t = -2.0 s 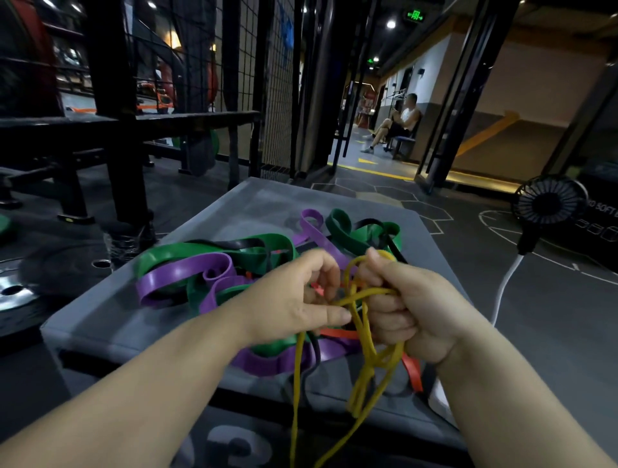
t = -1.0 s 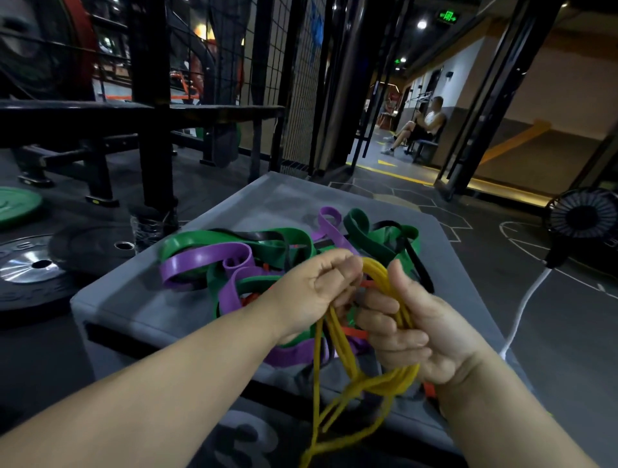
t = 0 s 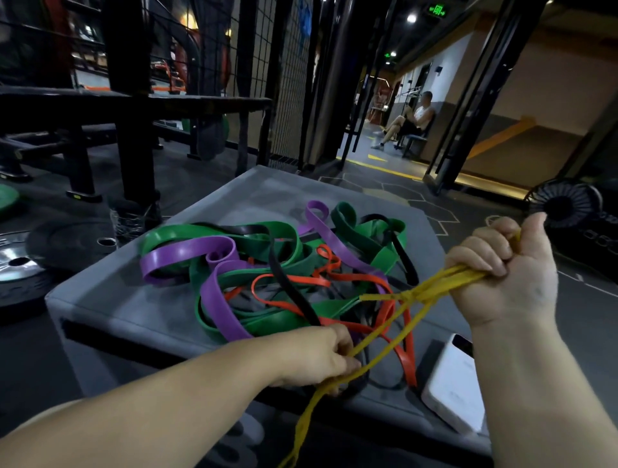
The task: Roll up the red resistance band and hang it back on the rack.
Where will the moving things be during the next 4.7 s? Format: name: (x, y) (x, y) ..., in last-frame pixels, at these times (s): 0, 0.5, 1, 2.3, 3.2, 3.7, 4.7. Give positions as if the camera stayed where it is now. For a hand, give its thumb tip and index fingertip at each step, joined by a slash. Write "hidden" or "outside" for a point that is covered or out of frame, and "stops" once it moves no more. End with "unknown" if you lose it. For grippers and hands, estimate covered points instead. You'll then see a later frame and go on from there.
yellow resistance band: (425, 291) (427, 306) (367, 327) (352, 352) (415, 312) (442, 295) (349, 350)
left hand: (362, 363)/(354, 361) (383, 344)/(380, 343) (355, 295)/(347, 280) (360, 264)/(362, 264) unknown
right hand: (543, 209)/(513, 230) (463, 220)/(476, 230) (342, 267)/(337, 283) (368, 240)/(360, 290) unknown

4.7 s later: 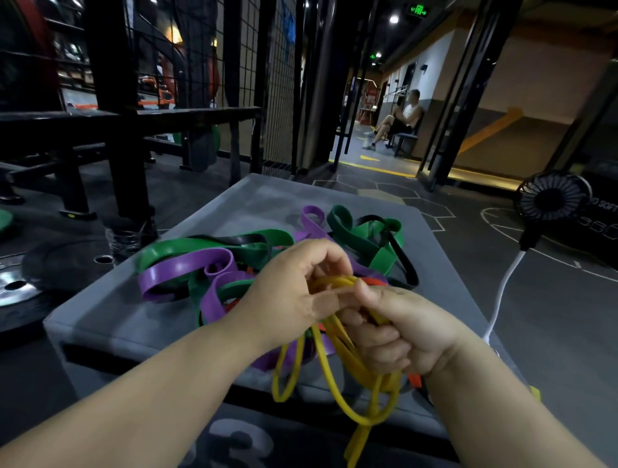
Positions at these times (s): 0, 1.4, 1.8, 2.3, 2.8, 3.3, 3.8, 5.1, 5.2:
yellow resistance band: (352, 357) (438, 292) (438, 295) (385, 314) (363, 307) (359, 324) (369, 308) (345, 344) (343, 332)
left hand: (368, 293)/(351, 275) (339, 314)/(328, 316) (309, 296)/(304, 297) (319, 254)/(316, 261) (321, 276)/(335, 249) (341, 292)/(354, 252) (353, 281)/(339, 273) (343, 293)/(350, 284) (341, 278)/(341, 274)
right hand: (361, 282)/(360, 321) (495, 213)/(488, 230) (501, 220)/(497, 236) (414, 243)/(403, 266) (365, 259)/(345, 281) (346, 269)/(344, 291) (367, 262)/(364, 274) (363, 292)/(364, 305) (359, 308)/(346, 306)

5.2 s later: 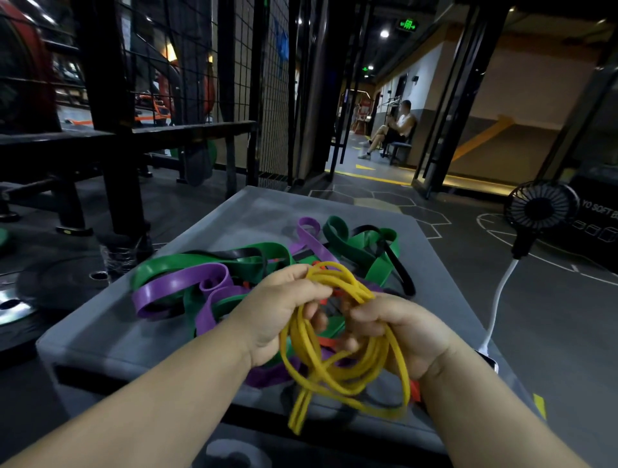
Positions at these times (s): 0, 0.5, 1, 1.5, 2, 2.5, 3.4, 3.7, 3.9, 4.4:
yellow resistance band: (338, 347) (348, 339) (318, 318) (299, 354) outside hidden hidden hidden hidden hidden
left hand: (335, 292)/(335, 288) (330, 321)/(329, 300) (302, 272)/(303, 267) (301, 321)/(301, 295) outside unknown
right hand: (352, 323)/(340, 321) (357, 265)/(361, 290) (336, 317)/(327, 307) (332, 279)/(331, 294) unknown

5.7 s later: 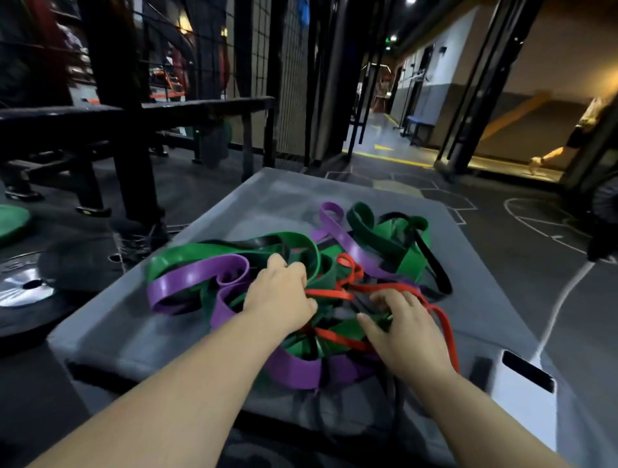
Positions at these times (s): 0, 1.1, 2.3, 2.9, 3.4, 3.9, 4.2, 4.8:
red resistance band: (352, 290) (340, 313) (395, 315) (458, 300) (530, 278) (440, 331) (407, 332) (417, 371)
left hand: (315, 295)/(304, 283) (283, 290)/(283, 291) (321, 303)/(308, 289) (272, 257)/(256, 256) (361, 321)/(353, 266) (368, 254)/(389, 276) (330, 237)/(341, 255) (318, 285)/(350, 230)
right hand: (356, 316)/(369, 301) (320, 331)/(333, 308) (368, 344)/(389, 304) (431, 263)/(441, 274) (566, 197)/(573, 204) (415, 251)/(397, 266) (397, 277)/(385, 285) (416, 262)/(414, 291)

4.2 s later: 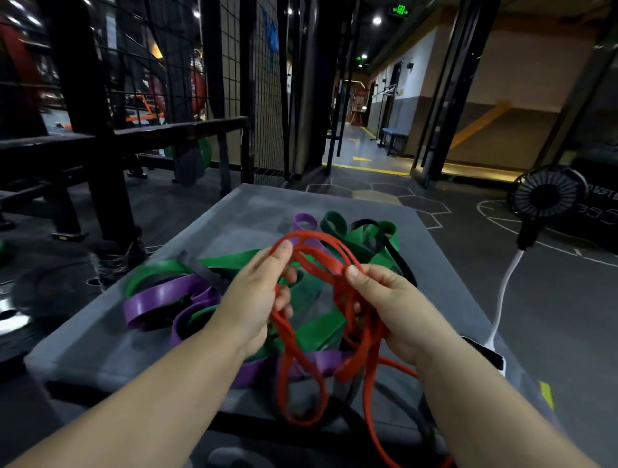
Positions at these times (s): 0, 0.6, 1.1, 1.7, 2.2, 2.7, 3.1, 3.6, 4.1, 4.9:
red resistance band: (343, 314) (348, 342) (342, 364) (327, 363) (353, 348) (374, 357) (386, 405) (411, 381) (429, 338) (357, 354)
left hand: (287, 242)/(298, 257) (275, 283)/(305, 235) (326, 302)/(339, 307) (292, 255)/(304, 261) (343, 341)/(341, 359) (328, 339)/(324, 340) (290, 260)/(293, 253) (342, 418)/(340, 442) (347, 376)/(330, 363) (317, 370)/(312, 345)
right hand: (344, 272)/(338, 281) (359, 257)/(361, 283) (352, 249)/(351, 276) (339, 295)/(352, 336) (468, 193)/(448, 239) (456, 192)/(445, 241) (549, 176)/(539, 241) (558, 183)/(527, 214) (530, 179)/(508, 200) (333, 290)/(339, 318)

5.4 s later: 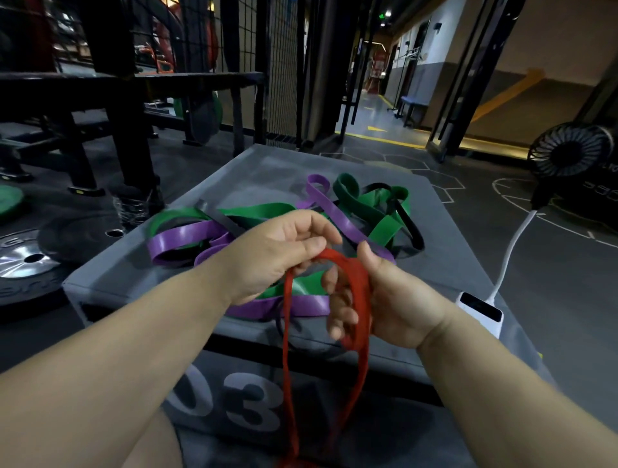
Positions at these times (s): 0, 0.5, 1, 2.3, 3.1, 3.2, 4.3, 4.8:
red resistance band: (352, 309) (337, 335) (341, 336) (396, 271) (355, 289) (349, 283) (340, 282) (345, 295)
left hand: (327, 242)/(339, 245) (344, 237)/(356, 248) (336, 226)/(346, 243) (362, 291)/(370, 287) (353, 263)/(342, 267) (353, 283)/(343, 263) (303, 224)/(323, 234) (333, 224)/(354, 253)
right hand: (360, 245)/(327, 292) (355, 225)/(348, 289) (348, 234)/(340, 296) (443, 175)/(433, 181) (344, 232)/(340, 247) (349, 228)/(352, 249) (347, 263)/(357, 289) (379, 208)/(373, 252)

